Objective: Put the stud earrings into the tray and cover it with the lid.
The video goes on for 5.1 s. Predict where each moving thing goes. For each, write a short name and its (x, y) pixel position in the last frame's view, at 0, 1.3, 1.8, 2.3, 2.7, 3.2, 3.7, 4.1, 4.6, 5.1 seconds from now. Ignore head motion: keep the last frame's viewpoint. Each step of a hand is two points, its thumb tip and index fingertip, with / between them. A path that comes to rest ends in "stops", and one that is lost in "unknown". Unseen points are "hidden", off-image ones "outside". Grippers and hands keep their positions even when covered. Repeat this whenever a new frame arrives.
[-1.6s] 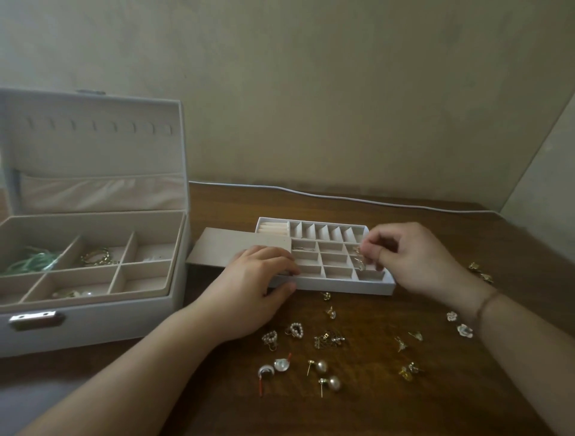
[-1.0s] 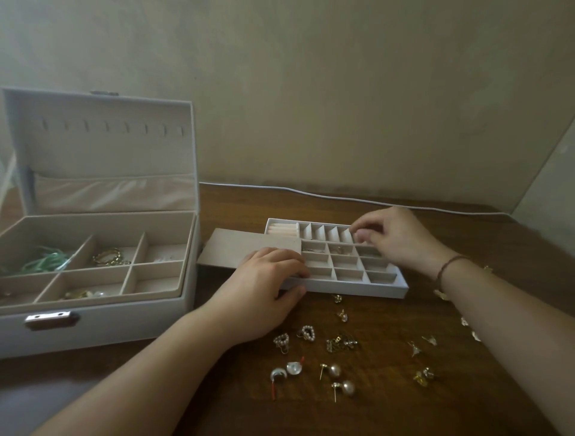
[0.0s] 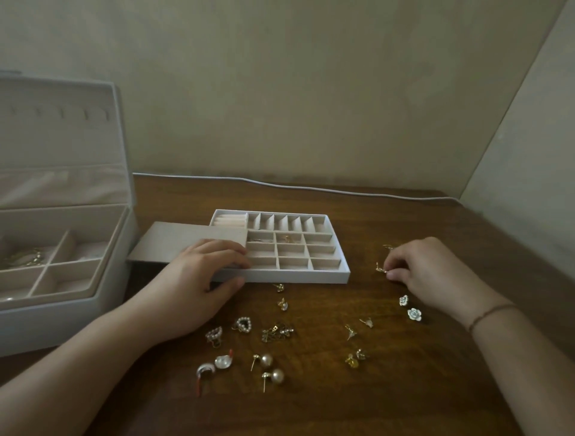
gold and red earring pair: (382, 269) (314, 240) stops
white flower earring pair: (410, 308) (410, 308) (410, 308) (355, 244) (318, 219) (319, 228) stops
small pale gold stud pair: (358, 327) (358, 327) (358, 327) (358, 327) (358, 327) (358, 327) (358, 327) (355, 323) (310, 216) hidden
right hand: (384, 273)/(377, 270) (364, 218)/(356, 215) (405, 323)/(390, 297) (348, 254)/(342, 241) (313, 220)/(310, 217) (318, 233)/(309, 224) (355, 335)/(326, 312) (349, 328)/(338, 334) (307, 218)/(304, 214) (325, 207)/(307, 211)

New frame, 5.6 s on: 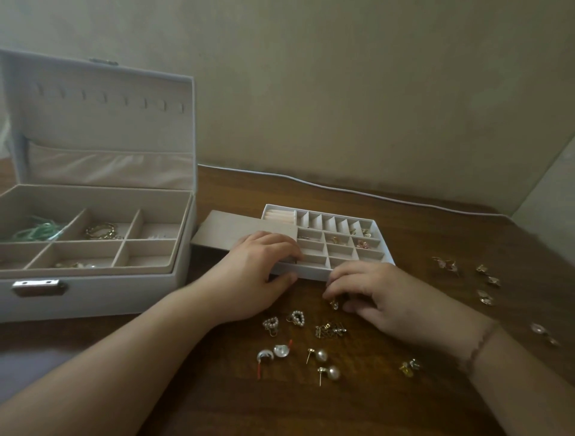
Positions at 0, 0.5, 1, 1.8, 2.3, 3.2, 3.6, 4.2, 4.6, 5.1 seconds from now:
small gold and crystal stud pair: (334, 304) (344, 312) (352, 222) (355, 231) (355, 231) (355, 231) hidden hidden hidden hidden
gold drop earring pair: (446, 264) (446, 264) (446, 264) (446, 264) (446, 264) (444, 256) (317, 234) (304, 243) (303, 244) (314, 249)
left hand: (297, 273)/(308, 253) (297, 274)/(309, 256) (298, 273)/(310, 257) (296, 273)/(309, 257) (296, 277)/(310, 261) (297, 276)/(310, 261) (285, 253)/(294, 254) stops
right hand: (342, 302)/(315, 295) (347, 306)/(334, 307) (356, 220)/(348, 217) (361, 207)/(344, 200) (489, 258)/(472, 246) (447, 263)/(441, 256) (324, 238)/(315, 235) (311, 238)/(295, 239) (313, 239)/(295, 233) (331, 246)/(310, 244)

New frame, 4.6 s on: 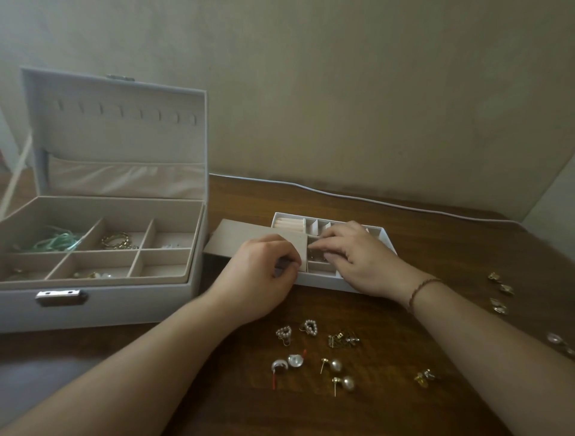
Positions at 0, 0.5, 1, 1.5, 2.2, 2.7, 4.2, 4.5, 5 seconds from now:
gold drop earring pair: (314, 253) (325, 258) stops
beaded heart earring pair: (296, 331) (296, 331) (296, 329) (288, 341) (326, 274) (353, 262) stops
silver earring pair with red posts: (287, 363) (287, 363) (287, 363) (287, 363) (287, 363) (287, 363) (345, 226) (341, 228) (337, 230)
left hand: (297, 263)/(306, 262) (297, 263)/(306, 262) (289, 252)/(303, 241) (280, 251)/(299, 242) (284, 251)/(301, 245) (285, 251)/(302, 246) stops
right hand: (324, 248)/(305, 242) (342, 255)/(321, 252) (308, 325)/(291, 321) (289, 340)/(274, 335) (327, 282)/(323, 271) (361, 252)/(356, 243) (351, 223)/(331, 223) (335, 230)/(328, 226) (336, 222)/(337, 225)

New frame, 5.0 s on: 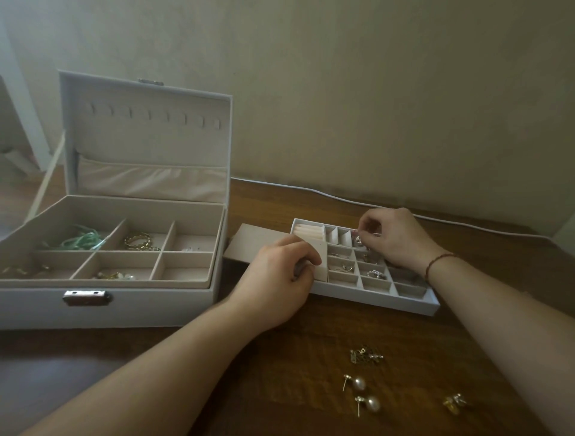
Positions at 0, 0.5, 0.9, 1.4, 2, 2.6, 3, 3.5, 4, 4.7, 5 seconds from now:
large pearl stud pair: (364, 394) (364, 394) (364, 394) (364, 394) (364, 394) (364, 394) (362, 409) (347, 222) (335, 231) (340, 231) (345, 235)
left hand: (311, 262)/(324, 258) (311, 261)/(324, 258) (311, 262)/(324, 258) (311, 262)/(324, 259) (310, 262)/(323, 259) (316, 272)/(331, 267) stops
right hand: (358, 231)/(358, 234) (348, 231)/(348, 233) (359, 231)/(350, 232) (350, 229)/(348, 229) (390, 219)/(367, 222) (394, 386)/(346, 357) (367, 412)/(341, 401) (350, 226)/(344, 220) (343, 223)/(335, 223) (336, 221)/(340, 217) (356, 229)/(341, 230)

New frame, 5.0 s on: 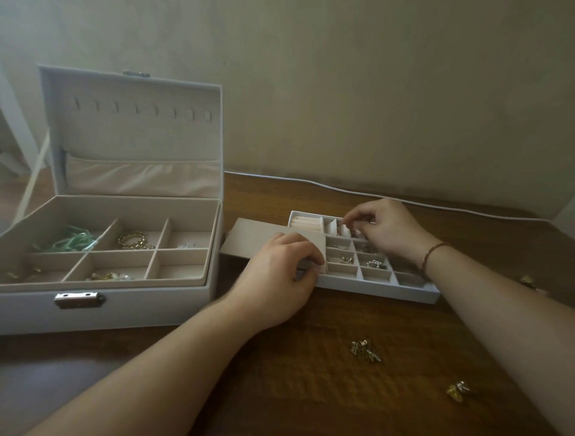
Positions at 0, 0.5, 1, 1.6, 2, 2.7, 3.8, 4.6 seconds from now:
dark metallic earring cluster: (365, 351) (365, 351) (389, 299) (409, 254) (402, 263) (403, 270) stops
yellow and silver stud pair: (459, 390) (459, 390) (459, 390) (459, 390) (459, 390) (457, 392) (332, 225) (331, 225)
left hand: (316, 265)/(327, 258) (326, 284)/(341, 268) (325, 287)/(344, 271) (327, 287)/(345, 273) (327, 288)/(345, 273) (328, 289)/(347, 274) stops
right hand: (354, 220)/(339, 222) (425, 231)/(413, 225) (362, 364)/(328, 354) (414, 257)/(404, 247) (409, 262)/(399, 255) (443, 422)/(427, 398) (343, 212)/(327, 207) (334, 223)/(327, 215)

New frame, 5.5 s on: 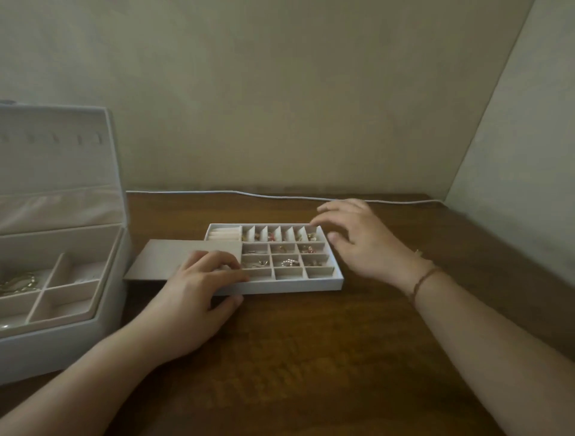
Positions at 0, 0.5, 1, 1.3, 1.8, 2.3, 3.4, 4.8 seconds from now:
white and gold leaf earring pair: hidden (421, 280) (378, 300) (378, 299) (369, 297) hidden (362, 297) (258, 278)
left hand: (242, 299)/(256, 277) (240, 297)/(252, 279) (241, 292)/(250, 278) (240, 290)/(249, 277) (239, 287)/(248, 275) (238, 287)/(247, 277) (238, 286)/(248, 277) (232, 285)/(240, 277)
right hand: (331, 229)/(309, 224) (419, 283)/(411, 276) (395, 284)/(385, 279) (375, 298)/(361, 288) (365, 305)/(351, 294) (365, 300)/(355, 294) (363, 304)/(344, 291) (437, 240)/(409, 224)

